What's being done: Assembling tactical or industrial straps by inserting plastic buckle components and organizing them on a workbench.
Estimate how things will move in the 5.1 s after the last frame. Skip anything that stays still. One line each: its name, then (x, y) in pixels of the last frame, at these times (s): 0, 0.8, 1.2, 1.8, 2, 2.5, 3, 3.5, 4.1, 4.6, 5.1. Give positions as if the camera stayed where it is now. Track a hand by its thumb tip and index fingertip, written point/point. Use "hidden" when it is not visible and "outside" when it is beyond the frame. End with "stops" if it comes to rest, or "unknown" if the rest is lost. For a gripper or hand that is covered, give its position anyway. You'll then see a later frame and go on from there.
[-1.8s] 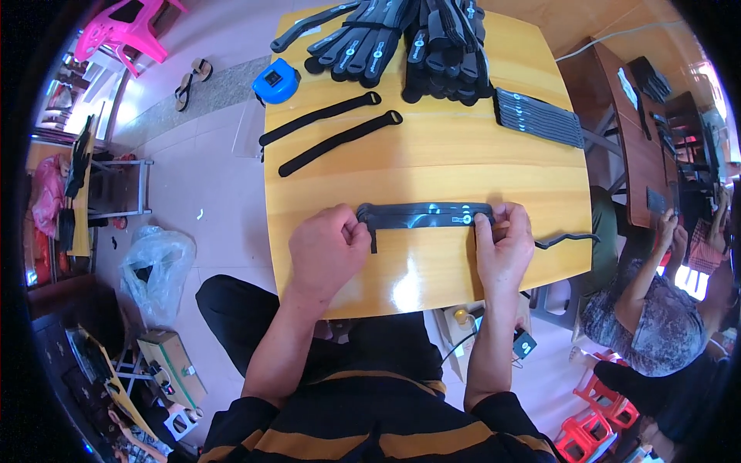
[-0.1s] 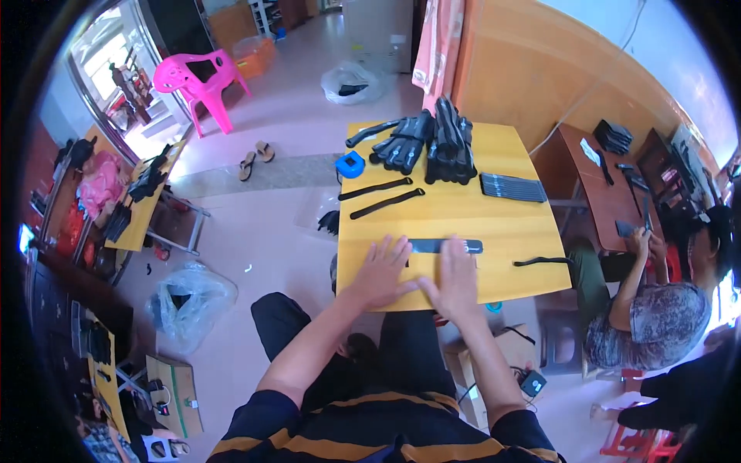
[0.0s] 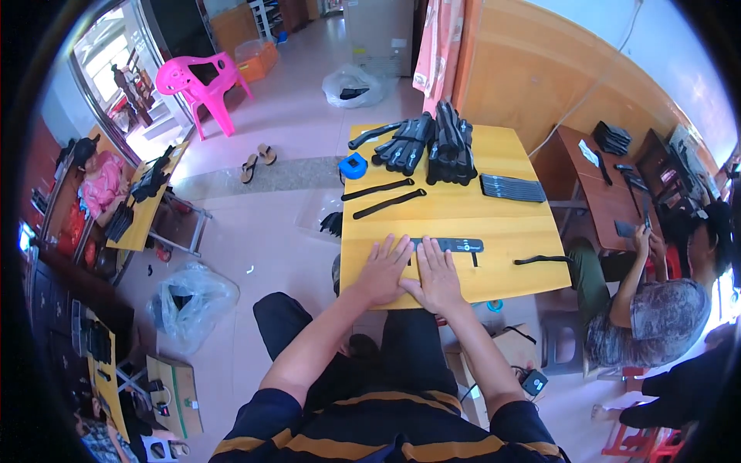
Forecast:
black buckle strap with logo: (390, 203) (390, 203) (384, 212) (411, 278) (418, 275) (427, 287) (442, 267) (441, 255) stops
left hand: (414, 284)/(409, 244) (398, 223)/(388, 196) (371, 222)/(368, 220) (403, 300)/(402, 298) (401, 294)/(401, 289) (392, 274)/(387, 277) (400, 266)/(396, 268) (400, 257)/(397, 262) stops
right hand: (404, 282)/(425, 243) (476, 271)/(496, 250) (452, 284)/(457, 267) (415, 268)/(413, 255) (418, 277)/(419, 263) (433, 290)/(434, 282) (476, 274)/(477, 266) (483, 257)/(486, 252) stops

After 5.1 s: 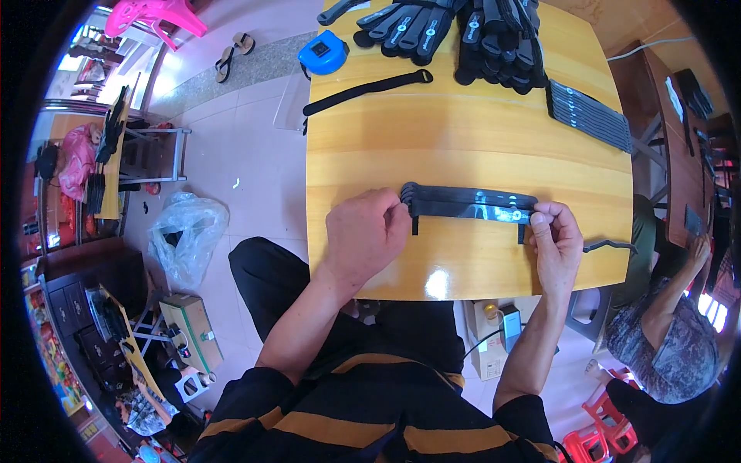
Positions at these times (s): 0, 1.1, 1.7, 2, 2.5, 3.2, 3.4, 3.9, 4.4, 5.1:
black buckle strap with logo: (470, 211) (470, 207) (473, 208) (473, 208) (473, 208) (473, 208) (473, 208) (473, 208) (471, 202) (454, 190)
left hand: (403, 206)/(394, 214) (404, 208)/(395, 213) (389, 225)/(391, 201) (403, 231)/(416, 191) (406, 234)/(417, 193) (399, 229)/(402, 193) (398, 233)/(400, 196) (403, 219)/(398, 206) (409, 201)/(400, 203) (405, 194)/(398, 195)

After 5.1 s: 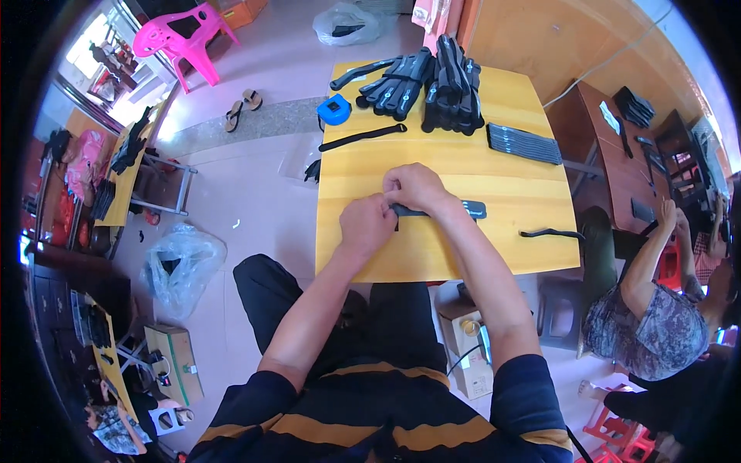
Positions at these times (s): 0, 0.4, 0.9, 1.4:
black buckle strap with logo: (424, 211) (420, 214) (419, 233) (429, 235)
left hand: (387, 213)/(383, 213) (409, 222)/(405, 224) (504, 381)/(498, 378) (445, 252)/(421, 241)

